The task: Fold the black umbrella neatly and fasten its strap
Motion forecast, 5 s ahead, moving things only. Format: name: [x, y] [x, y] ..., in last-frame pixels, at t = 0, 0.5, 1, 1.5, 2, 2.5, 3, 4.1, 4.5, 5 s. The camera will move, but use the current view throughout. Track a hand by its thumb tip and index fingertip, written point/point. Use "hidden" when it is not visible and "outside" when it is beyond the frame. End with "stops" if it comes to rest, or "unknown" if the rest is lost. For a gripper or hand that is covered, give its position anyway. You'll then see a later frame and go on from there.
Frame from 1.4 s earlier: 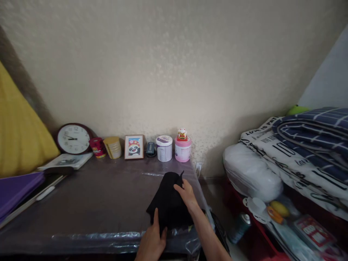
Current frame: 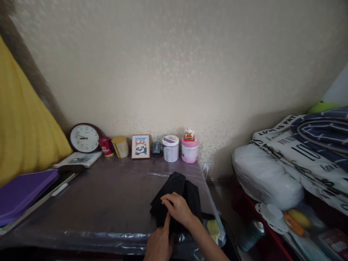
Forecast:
left hand: [169, 233]/[168, 212] [169, 233]/[164, 209] [168, 232]/[162, 209] [168, 230]/[162, 212] [170, 230]/[162, 211] [168, 225]/[161, 208] [168, 223]/[162, 208] [168, 226]/[161, 209] [168, 229]/[161, 210] [168, 229]/[162, 214]
right hand: [165, 201]/[160, 201] [172, 194]/[167, 190] [177, 175]/[175, 172] [169, 202]/[165, 203] [202, 202]/[201, 200] [188, 201]/[185, 196] [199, 192]/[197, 192] [195, 188]/[195, 193] [179, 179]/[178, 178] [170, 181]/[172, 177]

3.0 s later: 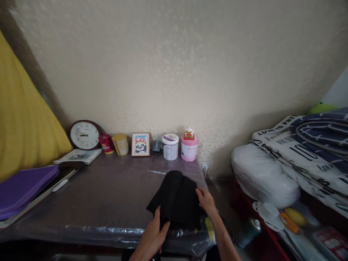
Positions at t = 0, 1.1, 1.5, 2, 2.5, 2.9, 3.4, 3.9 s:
left hand: [167, 219]/[161, 205] [166, 222]/[159, 206] [167, 225]/[160, 207] [167, 226]/[161, 211] [167, 231]/[167, 204] [165, 227]/[163, 205] stops
right hand: [197, 190]/[196, 190] [193, 185]/[193, 190] [178, 177]/[177, 176] [169, 179]/[171, 175] [167, 180]/[170, 176] [168, 200]/[161, 199] [173, 175]/[170, 172] [173, 181]/[170, 177]

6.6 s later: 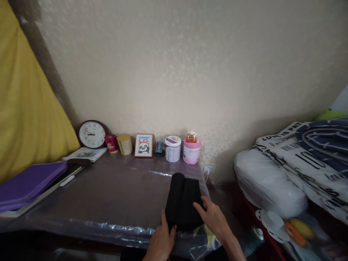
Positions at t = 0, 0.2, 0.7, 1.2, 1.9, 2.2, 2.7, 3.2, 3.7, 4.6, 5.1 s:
left hand: [172, 225]/[163, 210] [173, 225]/[163, 210] [173, 226]/[164, 210] [173, 228]/[165, 211] [171, 237]/[171, 213] [170, 236]/[170, 213] [171, 236]/[165, 211] [171, 235]/[163, 211] [172, 232]/[164, 211] [172, 233]/[164, 211] [171, 234]/[163, 215]
right hand: [197, 203]/[199, 199] [198, 204]/[198, 198] [169, 192]/[170, 185] [166, 197]/[167, 189] [164, 200]/[163, 194] [162, 205]/[159, 208] [170, 190]/[167, 193] [186, 173]/[185, 171] [202, 194]/[200, 194] [174, 190]/[174, 184] [167, 197]/[168, 187]

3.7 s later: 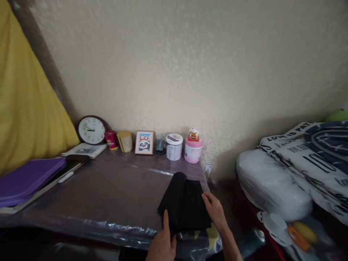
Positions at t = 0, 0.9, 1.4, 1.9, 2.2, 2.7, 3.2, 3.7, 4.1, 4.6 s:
right hand: [204, 195]/[201, 195] [175, 190]/[175, 184] [168, 197]/[169, 187] [164, 196]/[163, 196] [164, 199]/[161, 200] [171, 199]/[166, 198] [176, 176]/[173, 173] [186, 195]/[183, 191] [203, 198]/[201, 196] [195, 201]/[194, 199]

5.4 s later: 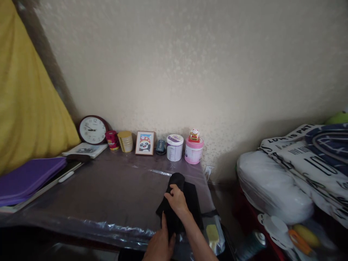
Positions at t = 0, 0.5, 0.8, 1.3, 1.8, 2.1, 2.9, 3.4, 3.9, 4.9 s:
left hand: [171, 233]/[163, 214] [172, 239]/[161, 215] [171, 239]/[167, 215] [171, 237]/[170, 215] [170, 235]/[165, 209] [169, 235]/[163, 209] [170, 230]/[163, 207] [170, 228]/[161, 207] [169, 230]/[162, 207] [169, 230]/[161, 210]
right hand: [168, 194]/[169, 186] [166, 195]/[167, 188] [166, 195]/[168, 188] [162, 203]/[159, 197] [172, 204]/[166, 202] [173, 183]/[168, 183] [200, 190]/[198, 187] [198, 194]/[195, 194] [192, 197]/[190, 198] [167, 192]/[169, 184]

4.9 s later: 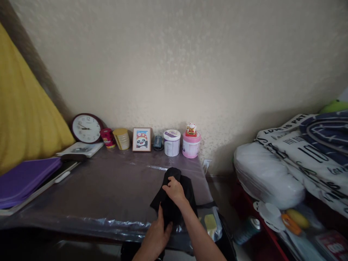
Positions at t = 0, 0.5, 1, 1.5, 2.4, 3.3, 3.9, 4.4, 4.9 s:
left hand: [169, 222]/[160, 203] [170, 230]/[165, 205] [166, 223]/[161, 203] stops
right hand: [165, 187]/[167, 179] [164, 188]/[165, 180] [158, 190]/[158, 185] [164, 199]/[159, 198] [191, 180]/[186, 178] [194, 184]/[191, 187] [192, 182]/[189, 182] [180, 174]/[178, 173] [168, 176]/[169, 172]

